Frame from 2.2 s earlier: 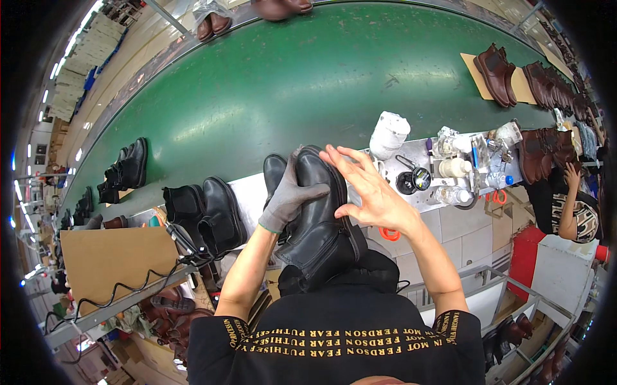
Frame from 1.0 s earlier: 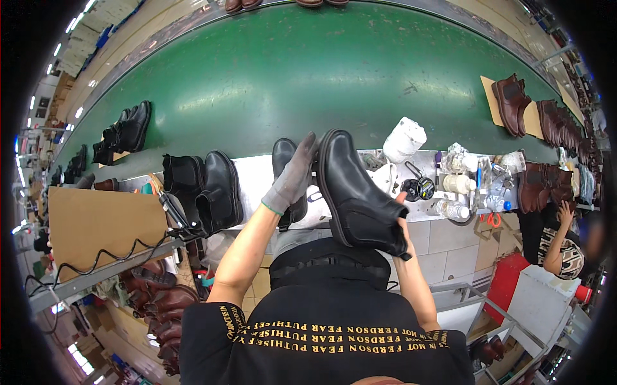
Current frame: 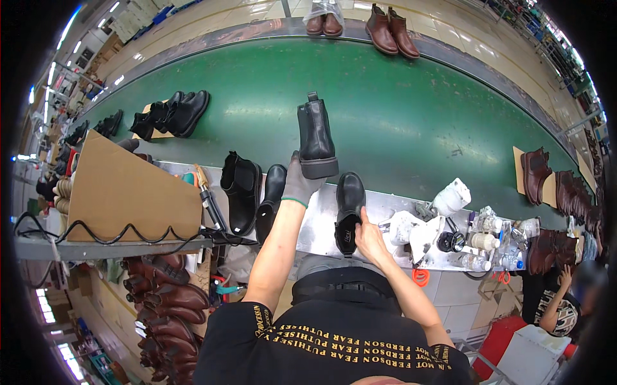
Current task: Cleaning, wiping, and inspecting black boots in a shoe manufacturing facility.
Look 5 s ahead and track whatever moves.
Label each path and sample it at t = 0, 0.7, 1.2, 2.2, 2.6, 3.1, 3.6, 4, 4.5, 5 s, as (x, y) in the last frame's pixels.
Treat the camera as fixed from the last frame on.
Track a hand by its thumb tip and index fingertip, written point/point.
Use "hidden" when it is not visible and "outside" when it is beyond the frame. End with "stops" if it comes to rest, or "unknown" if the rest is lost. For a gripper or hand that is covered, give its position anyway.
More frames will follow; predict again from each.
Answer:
black ankle boot: (315, 140) (330, 152) (338, 169) (263, 254) (220, 307) (204, 312) (215, 297) (225, 303) (244, 282) (328, 221)
black ankle boot: (349, 212) (379, 160) (387, 173) (256, 279) (210, 292) (187, 302) (204, 297) (216, 300) (233, 260) (345, 225)
left hand: (300, 151)/(315, 143) (317, 150)/(336, 148) (317, 165)/(342, 160) (242, 271)/(252, 224) (224, 323)/(224, 285) (200, 335)/(194, 305) (190, 321)/(185, 293) (200, 317)/(196, 290) (231, 283)/(242, 264) (256, 245)/(268, 234)
right hand: (356, 227)/(367, 208) (397, 146)/(392, 154) (415, 181)/(418, 155) (318, 267)/(280, 235) (113, 246)/(86, 237) (96, 239)/(75, 223) (162, 306)/(127, 311) (184, 289)/(156, 299) (253, 328)/(226, 288) (350, 224)/(341, 201)

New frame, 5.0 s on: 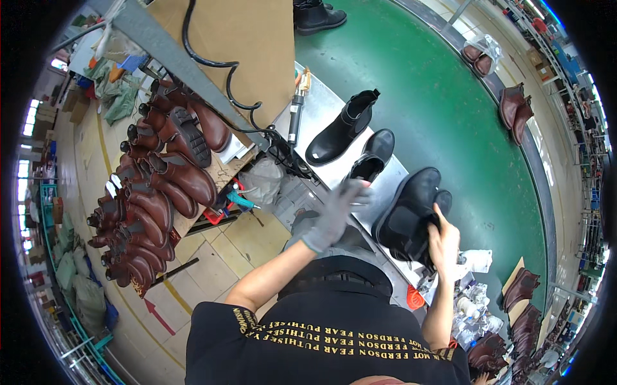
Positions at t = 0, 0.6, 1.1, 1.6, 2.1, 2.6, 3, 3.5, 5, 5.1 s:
black ankle boot: (405, 209) (398, 184) (398, 184) (398, 184) (398, 184) (398, 184) (398, 184) (398, 184) hidden hidden
black ankle boot: (431, 226) (417, 210) (417, 210) (417, 210) (417, 210) (417, 210) (417, 210) (417, 210) hidden hidden
black ankle boot with white sticker: (342, 130) (343, 132) (357, 122) (337, 149) (320, 189) (327, 208) (323, 198) (386, 231) (443, 284) (442, 282)
white cloth: (447, 272) (447, 272) (447, 272) (447, 272) (447, 272) (447, 272) (447, 272) (447, 270) (418, 328) (418, 328)
left hand: (353, 188)/(367, 185) (296, 179)/(304, 177) (335, 108)/(324, 89) (329, 137)/(322, 106) (314, 172)/(316, 143) (328, 191)/(330, 163) (325, 183)/(330, 154) (398, 218)/(408, 195) (477, 275)/(469, 270) (477, 273)/(469, 268)
right hand: (433, 228)/(437, 205) (365, 118)/(347, 97) (400, 164)/(430, 114) (363, 207)/(399, 168) (387, 183)/(395, 157) (344, 154)/(353, 120) (389, 180)/(383, 176) (429, 277)/(457, 273) (429, 317)/(446, 327) (429, 317)/(446, 327)

